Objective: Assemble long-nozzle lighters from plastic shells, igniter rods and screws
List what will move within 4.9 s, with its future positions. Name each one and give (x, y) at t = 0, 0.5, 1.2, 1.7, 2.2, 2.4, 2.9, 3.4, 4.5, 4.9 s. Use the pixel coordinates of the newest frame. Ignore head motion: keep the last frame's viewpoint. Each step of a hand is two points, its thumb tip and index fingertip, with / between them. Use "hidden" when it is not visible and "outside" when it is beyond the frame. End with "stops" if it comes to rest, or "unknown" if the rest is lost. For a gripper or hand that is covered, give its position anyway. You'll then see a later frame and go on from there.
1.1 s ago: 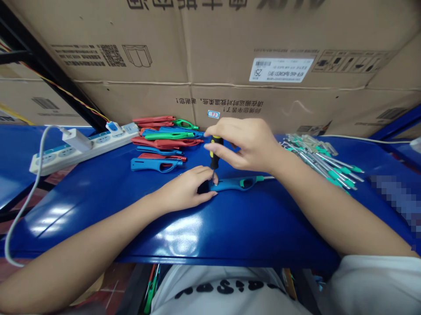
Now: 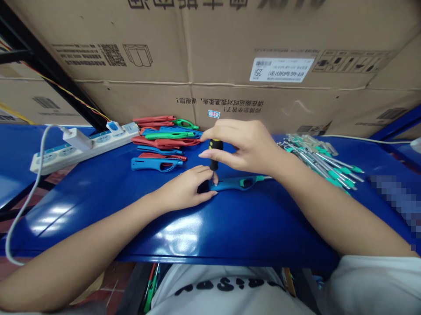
black and yellow screwdriver: (214, 156) (211, 152) (211, 155) (213, 153) (216, 155) (211, 154) (210, 158) (210, 162) stops
right hand: (205, 151)/(198, 143) (211, 141)/(195, 136) (209, 145)/(194, 140) (213, 144)/(197, 136) (208, 148)/(202, 142) (214, 143)/(194, 143) (211, 152)/(193, 148) (201, 161)/(198, 153) (198, 159)/(196, 156) (203, 156)/(194, 148)

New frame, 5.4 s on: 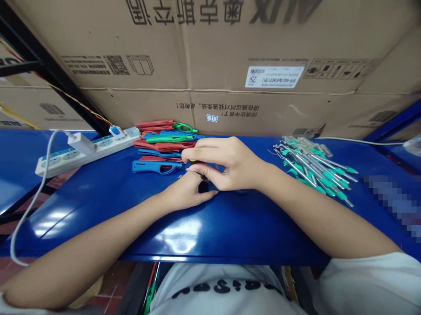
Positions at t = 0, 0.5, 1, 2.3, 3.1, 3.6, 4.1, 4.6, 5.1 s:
black and yellow screwdriver: (203, 178) (247, 128) (293, 141) (271, 166) hidden hidden hidden (287, 159) (287, 159)
blue long-nozzle lighter: (226, 183) (223, 182) (218, 150) (228, 136) (223, 136) stops
red lighter shell half: (155, 123) (155, 123) (155, 123) (155, 123) (163, 122) (162, 114) (160, 105) (247, 178) (234, 173)
red lighter shell half: (157, 128) (157, 128) (157, 128) (157, 128) (163, 125) (162, 118) (160, 109) (245, 181) (230, 179)
left hand: (216, 192)/(218, 183) (206, 192)/(214, 173) (205, 155)/(213, 148) (222, 141)/(222, 134) (167, 119)/(164, 113) unknown
right hand: (193, 167)/(182, 167) (247, 120)/(239, 114) (285, 139)/(279, 138) (270, 174)/(262, 168) (280, 170)/(274, 162) (267, 163)/(265, 161) (263, 162)/(260, 161) (247, 182)/(243, 176) (251, 183)/(253, 181)

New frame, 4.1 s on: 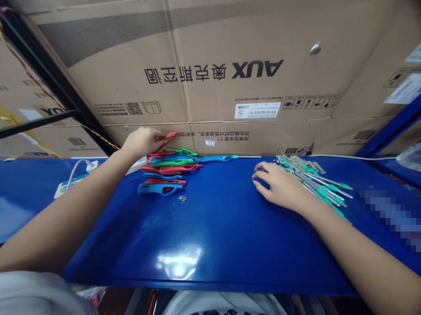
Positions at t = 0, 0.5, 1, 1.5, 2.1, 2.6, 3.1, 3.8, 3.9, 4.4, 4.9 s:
red lighter shell half: (166, 137) (238, 197) (226, 193) (227, 187) (230, 184) (225, 192) (224, 189) stops
red lighter shell half: (166, 141) (238, 200) (225, 199) (224, 195) (229, 195) (230, 211) (230, 209) (226, 206) (227, 206) (227, 205) (222, 203)
metal igniter rod with green tip: hidden hidden hidden hidden hidden hidden hidden hidden (295, 170) (288, 156) (265, 163)
left hand: (171, 141)/(165, 142) (233, 202)/(233, 199) (217, 204)/(218, 191) (214, 202)/(217, 197) (212, 199)/(213, 200) (215, 200)/(214, 200) (220, 214)/(221, 208) (217, 211)/(217, 207) (217, 212)/(218, 206) (220, 212)/(223, 204) (213, 209)/(215, 204)
right hand: (256, 181)/(254, 181) (241, 201)/(238, 195) (247, 202)/(249, 200) (245, 202)/(246, 202) (252, 184)/(252, 188) (242, 204)/(253, 208) (280, 168)/(271, 161) (289, 177)/(294, 175) (291, 180)/(295, 178) (288, 162)/(293, 162) (266, 167)/(270, 168)

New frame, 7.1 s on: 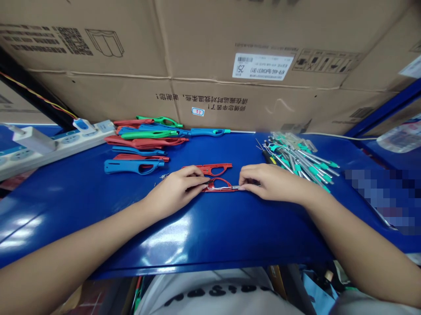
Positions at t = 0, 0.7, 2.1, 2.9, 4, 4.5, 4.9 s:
metal igniter rod with green tip: (239, 187) (239, 186) (230, 185) (234, 184) (229, 189) stops
left hand: (205, 185)/(213, 183) (205, 183)/(213, 181) (205, 182)/(208, 181) (205, 185)/(209, 186) (204, 197)/(212, 185) stops
right hand: (242, 187)/(244, 190) (235, 190)/(234, 186) (226, 189)/(226, 188) (227, 189)/(229, 188) (230, 201)/(230, 194) (226, 189)/(230, 188) (224, 190)/(223, 186)

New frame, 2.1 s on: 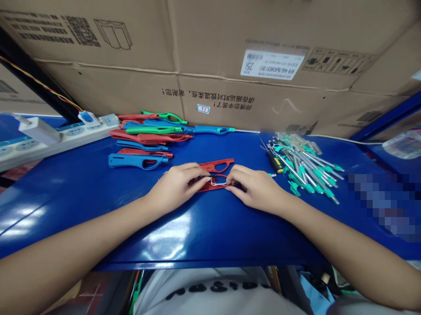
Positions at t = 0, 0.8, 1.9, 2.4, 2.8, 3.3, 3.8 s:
left hand: (209, 180)/(211, 178) (209, 183)/(212, 184) (207, 194)/(215, 183) (212, 195)/(219, 188) (210, 194)/(220, 180) (209, 195)/(218, 187) (210, 198)/(224, 192)
right hand: (229, 188)/(230, 186) (230, 188)/(232, 187) (233, 199)/(234, 193) (230, 187)/(233, 187) (228, 189)/(226, 185) (234, 195)/(232, 189) (232, 193)/(234, 190)

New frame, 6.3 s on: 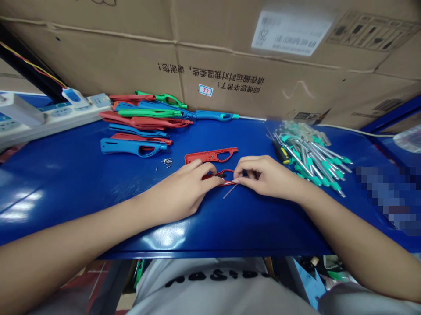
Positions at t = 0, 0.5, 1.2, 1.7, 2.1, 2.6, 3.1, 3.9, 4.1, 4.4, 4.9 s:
metal igniter rod with green tip: (235, 181) (236, 181) (240, 182) (240, 182) (241, 182) (243, 184) (259, 178) (259, 178) (259, 178) (259, 178) hidden
green plastic trigger: hidden hidden hidden hidden hidden hidden hidden (294, 132) (252, 157) (245, 162) (227, 175)
left hand: (207, 188)/(226, 185) (205, 188)/(225, 184) (203, 189)/(227, 184) (204, 188)/(226, 184) (203, 188)/(227, 183) (203, 189)/(226, 184) (208, 186)/(223, 181) (207, 185)/(216, 183) (211, 183)/(218, 179) (213, 183)/(220, 176) (213, 183)/(219, 179)
right hand: (236, 179)/(237, 183) (240, 178)/(237, 181) (242, 184)/(237, 187) (243, 186)/(238, 189) (243, 187)/(237, 188) (243, 188)/(236, 189) (295, 139)/(289, 135) (289, 135)/(293, 138) (261, 155)/(262, 158) (251, 166)/(252, 164) (237, 176)/(235, 178)

